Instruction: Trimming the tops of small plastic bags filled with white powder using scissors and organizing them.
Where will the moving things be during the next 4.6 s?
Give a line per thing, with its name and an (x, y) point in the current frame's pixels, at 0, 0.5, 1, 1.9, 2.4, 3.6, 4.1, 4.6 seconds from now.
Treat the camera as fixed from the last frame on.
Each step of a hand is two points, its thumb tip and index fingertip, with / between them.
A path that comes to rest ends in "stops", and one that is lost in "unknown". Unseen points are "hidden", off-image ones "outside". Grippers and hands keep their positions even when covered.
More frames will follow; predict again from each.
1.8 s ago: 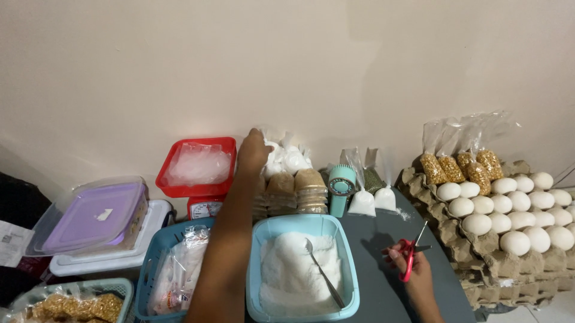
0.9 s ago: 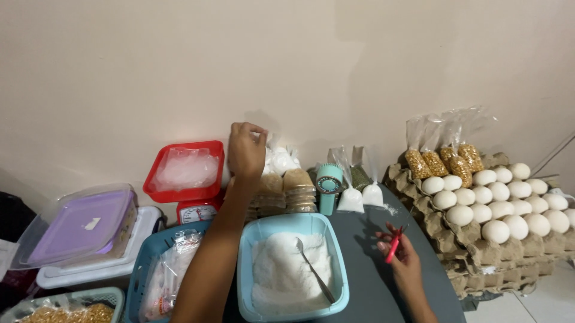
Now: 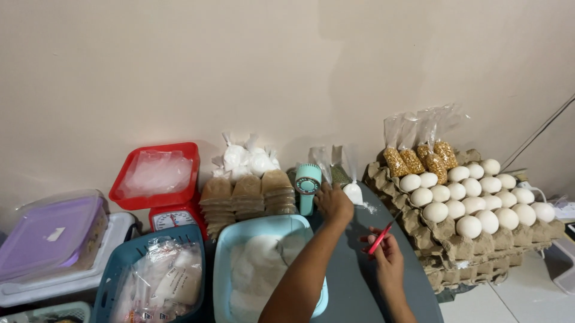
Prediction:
red-handled scissors: (382, 236) (385, 240) (396, 234) (389, 209) (388, 207) (400, 245) (384, 247) (381, 245)
small bag of white powder: (327, 182) (336, 189) (353, 241) (356, 267) (355, 264) (352, 264) stops
left hand: (337, 194)/(338, 186) (342, 208)/(345, 196) (354, 231)/(359, 227) (367, 247)/(353, 235) (365, 245)/(354, 239) (352, 251)/(365, 234) (351, 256)/(367, 235) (348, 257)/(364, 232)
right hand: (371, 237)/(369, 232) (372, 238)/(373, 236) (384, 232)/(383, 222) (361, 217)/(373, 218) (361, 215)/(371, 212) (399, 262)/(405, 264) (386, 261)/(389, 261) (384, 256)/(384, 255)

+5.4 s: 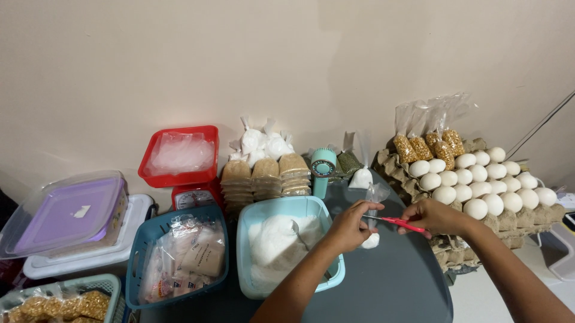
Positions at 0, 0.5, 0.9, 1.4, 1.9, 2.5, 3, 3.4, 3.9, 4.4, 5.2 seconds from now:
red-handled scissors: (396, 222) (408, 228) (390, 231) (390, 233) (389, 232) (390, 232) (391, 233) (391, 233) (392, 232) (376, 202) (380, 220)
small bag of white powder: (370, 239) (368, 235) (367, 231) (365, 231) (364, 231) (365, 229) (366, 231) (366, 232) (367, 231) (347, 198) (268, 108)
clear plastic bag top offcut: hidden (370, 189) (362, 182) (265, 124) (198, 139) (203, 143) (173, 142) stops
left hand: (368, 229)/(379, 207) (373, 224)/(376, 201) (371, 198)/(370, 198) (263, 143)/(255, 111) (200, 139)/(198, 132) (193, 150)/(206, 136) (202, 153)/(199, 156) (202, 135)/(201, 142) (203, 129)/(205, 127) (338, 198)/(334, 177) (274, 111)/(266, 99)
right hand: (401, 232)/(400, 235) (386, 237)/(386, 218) (367, 237)/(374, 221) (368, 237)/(376, 229) (368, 237)/(378, 231) (369, 237)/(377, 228) (370, 238)/(382, 234) (370, 239)/(377, 230) (371, 239)/(381, 228) (350, 210)/(361, 191) (363, 221)/(371, 213)

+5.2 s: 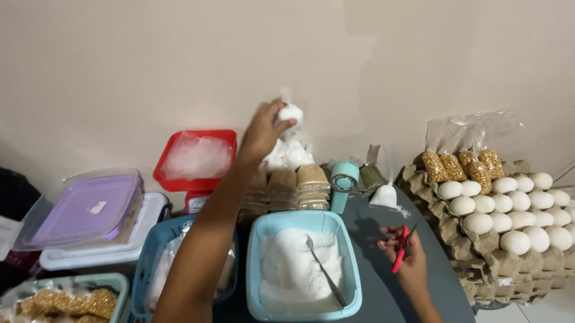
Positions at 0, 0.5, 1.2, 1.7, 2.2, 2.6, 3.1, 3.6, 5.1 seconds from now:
red-handled scissors: (402, 246) (402, 251) (405, 251) (404, 245) (425, 235) (417, 238) (413, 239) (426, 244) (409, 244)
small bag of white powder: (289, 116) (290, 133) stops
small bag of white powder: (384, 196) (384, 196) (384, 196) (384, 196) (390, 190) (389, 190) (388, 203) (382, 242) (377, 250)
left hand: (295, 121)/(287, 107) (295, 132)/(287, 122) (298, 127)/(291, 121) (289, 110)/(281, 108) (412, 195)/(402, 201) (390, 192)/(396, 189) (392, 198)/(394, 198) (392, 230)/(393, 233) (387, 229)/(397, 222)
right hand: (383, 245)/(393, 237) (380, 248)/(392, 243) (385, 249)/(396, 243) (384, 248)/(395, 228) (412, 236)/(408, 225) (407, 236)/(401, 230) (401, 238)/(395, 232) (408, 237)/(420, 227) (391, 240)/(391, 231)

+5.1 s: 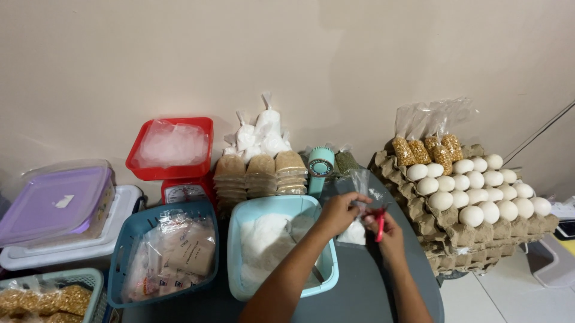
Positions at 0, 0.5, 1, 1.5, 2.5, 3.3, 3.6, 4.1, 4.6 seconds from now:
red-handled scissors: (381, 223) (406, 225) (401, 217) (388, 210) (387, 211) (394, 226) (374, 230) stops
clear plastic bag top offcut: hidden hidden hidden hidden hidden (356, 180) (358, 182) (280, 128) (174, 130)
left hand: (361, 210)/(370, 203) (361, 218)/(373, 201) (361, 218)/(373, 199) (362, 218)/(373, 199) (362, 219)/(374, 200) (361, 215)/(369, 194) (368, 197)/(366, 196) (293, 136)/(287, 123) (167, 126)/(167, 122)
right hand: (365, 220)/(364, 212) (397, 242)/(411, 243) (399, 237)/(408, 231) (389, 225)/(394, 221) (388, 225)/(394, 224) (372, 235)/(379, 222) (356, 231)/(365, 220) stops

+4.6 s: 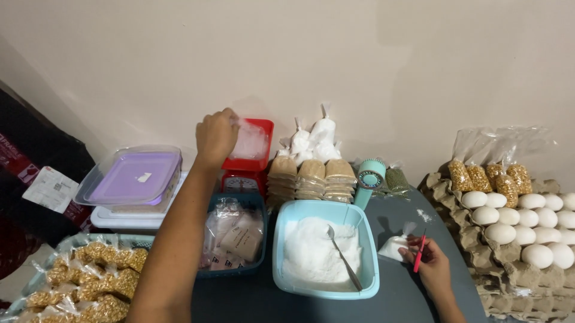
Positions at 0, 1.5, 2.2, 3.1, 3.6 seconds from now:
red-handled scissors: (420, 251) (418, 252) (422, 250) (429, 250) (439, 246)
small bag of white powder: (394, 248) (392, 248) (397, 256) (406, 246) (414, 241)
left hand: (234, 124)/(234, 120) (300, 143)/(308, 128) (412, 241)/(415, 238) (419, 228)/(419, 230) (420, 259)/(415, 227)
right hand: (401, 251)/(409, 244) (399, 251)/(408, 245) (407, 248)/(412, 244) (407, 253)/(417, 236) (417, 247)/(424, 232)

